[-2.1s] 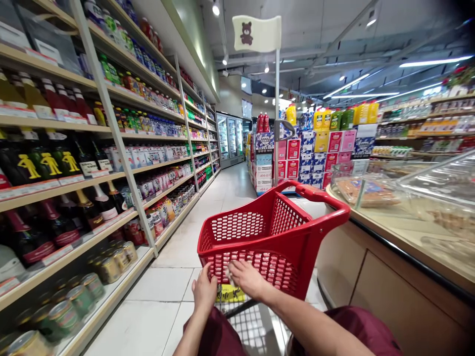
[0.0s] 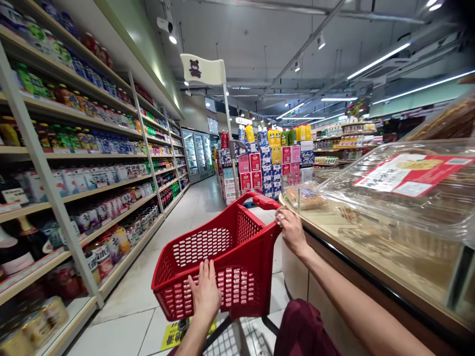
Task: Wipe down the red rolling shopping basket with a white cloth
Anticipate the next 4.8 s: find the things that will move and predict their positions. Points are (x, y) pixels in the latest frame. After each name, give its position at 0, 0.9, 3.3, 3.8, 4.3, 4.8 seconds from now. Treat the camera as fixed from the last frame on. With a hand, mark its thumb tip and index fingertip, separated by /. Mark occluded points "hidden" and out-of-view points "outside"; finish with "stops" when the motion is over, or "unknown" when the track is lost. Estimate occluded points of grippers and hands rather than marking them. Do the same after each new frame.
red rolling shopping basket with flag: (219, 259) (228, 258) (225, 260) (228, 261) (231, 260) (235, 260)
white cloth: (281, 214) (244, 239) (215, 255) (232, 251) (244, 243) (256, 234)
left hand: (209, 291)/(212, 262) (228, 285)/(227, 259) unknown
right hand: (274, 227)/(266, 222) (254, 241)/(245, 238) (218, 259)/(211, 257) (234, 251)/(227, 250) (243, 253)/(233, 248) (254, 249)/(244, 243)

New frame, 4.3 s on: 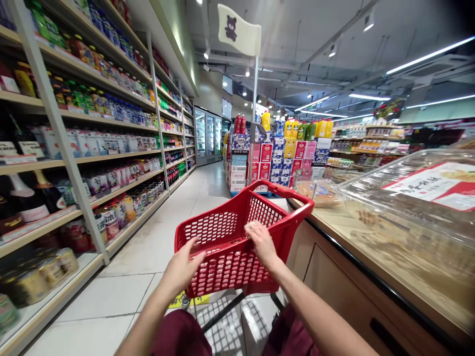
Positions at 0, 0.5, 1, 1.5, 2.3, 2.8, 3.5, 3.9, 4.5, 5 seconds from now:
red rolling shopping basket with flag: (236, 242) (239, 242) (239, 240) (237, 240) (240, 237) (242, 231) (237, 227) stops
white cloth: (251, 228) (264, 222) (235, 237) (219, 246) (238, 251) (250, 251) (254, 246) (260, 246) (244, 255) (261, 269)
left hand: (201, 257)/(198, 244) (208, 258)/(208, 261) (205, 257)/(204, 261) (209, 258)/(208, 263) (234, 268)/(223, 268) (225, 266)/(229, 253) (216, 267)/(223, 250) (212, 271)/(223, 251) (216, 272)/(226, 252) (223, 270)/(231, 253)
right hand: (249, 237)/(239, 231) (260, 236)/(250, 228) (243, 244)/(233, 237) (227, 256)/(219, 250) (245, 263)/(234, 254) (250, 265)/(240, 256) (252, 256)/(244, 247) (252, 257)/(246, 248) (246, 270)/(239, 267) (263, 270)/(255, 272)

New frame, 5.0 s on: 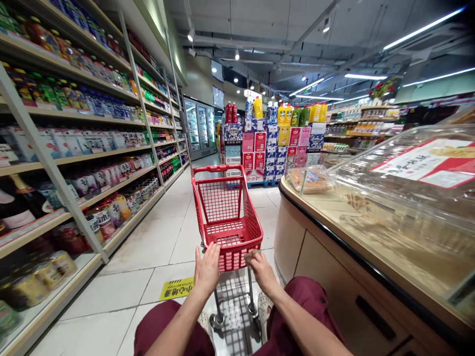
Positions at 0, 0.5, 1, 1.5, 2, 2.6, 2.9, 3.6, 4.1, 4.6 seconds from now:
white cloth: (250, 257) (246, 250) (235, 239) (247, 237) (244, 236) (224, 244) (233, 241) (233, 251) (235, 244) (227, 248)
left hand: (212, 262)/(220, 245) (207, 266)/(214, 246) (205, 266)/(211, 245) (203, 268)/(207, 246) (203, 269)/(207, 247) (202, 270)/(207, 247) (207, 267)/(208, 245) (227, 253)/(236, 244) (228, 254)/(237, 246) (223, 255)/(230, 253)
right hand: (252, 258)/(245, 260) (255, 255)/(247, 250) (237, 245)/(231, 239) (243, 247)/(236, 239) (244, 247)/(237, 238) (233, 251)/(224, 242) (240, 249)/(231, 235) (255, 245)/(254, 234) (250, 248)/(248, 237) (250, 249)/(252, 237)

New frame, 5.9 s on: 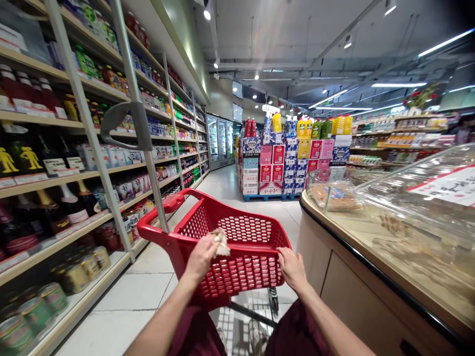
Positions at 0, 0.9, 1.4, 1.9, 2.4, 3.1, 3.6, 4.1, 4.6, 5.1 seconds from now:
red rolling shopping basket with flag: (223, 249) (236, 243) (236, 244) (232, 247) stops
white cloth: hidden (211, 229) (211, 225) (212, 234) (250, 240) (266, 243) (294, 246) (289, 244) (294, 241) (287, 240)
right hand: (278, 255)/(273, 250) (289, 247)/(284, 246) (289, 247)/(284, 245) (212, 244)/(212, 224) (250, 238)/(243, 230) (269, 242)/(261, 235) (293, 246)/(285, 235) (286, 245)/(280, 233) (292, 247)/(284, 232) (283, 245)/(275, 231)

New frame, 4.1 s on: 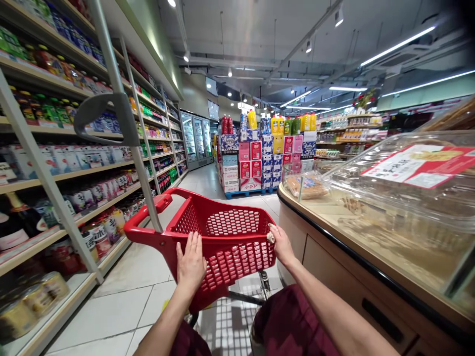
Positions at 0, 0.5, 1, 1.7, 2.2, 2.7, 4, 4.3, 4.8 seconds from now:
white cloth: (270, 236) (275, 232) (268, 233) (162, 239) (180, 277) (203, 272) (254, 251) (262, 262) (271, 254)
left hand: (200, 257)/(201, 236) (200, 257)/(202, 236) (185, 256)/(186, 233) (156, 261)/(155, 238) (151, 283)/(149, 260) (181, 272)/(181, 250) (238, 271)/(243, 251) (252, 270)/(257, 250) (252, 270)/(258, 249)
right hand: (267, 237)/(261, 227) (273, 238)/(265, 225) (265, 238)/(257, 226) (170, 245)/(165, 233) (177, 286)/(169, 281) (210, 267)/(199, 261) (260, 258)/(251, 251) (266, 262)/(257, 254) (280, 255)/(270, 247)

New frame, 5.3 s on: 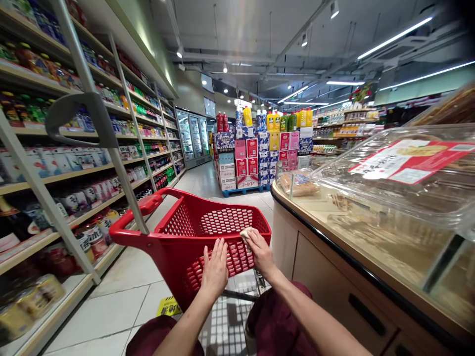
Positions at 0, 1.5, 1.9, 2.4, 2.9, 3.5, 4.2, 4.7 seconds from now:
red rolling shopping basket with flag: (203, 245) (205, 255) (205, 255) (197, 264) (198, 265) (193, 263) (203, 249) (202, 248)
white cloth: (246, 234) (166, 258) (130, 250) (115, 220) (115, 229) (110, 182) (186, 241) (239, 233)
left hand: (225, 266)/(228, 246) (145, 287)/(141, 264) (120, 277)/(109, 254) (109, 240)/(101, 214) (110, 236)/(97, 214) (120, 227)/(104, 205) (166, 245)/(166, 226) (198, 254)/(198, 236)
right hand: (255, 254)/(247, 244) (173, 267)/(162, 263) (139, 269)/(128, 266) (128, 223)/(110, 224) (119, 225)/(107, 227) (128, 200)/(108, 197) (194, 242)/(188, 235) (241, 235)/(236, 227)

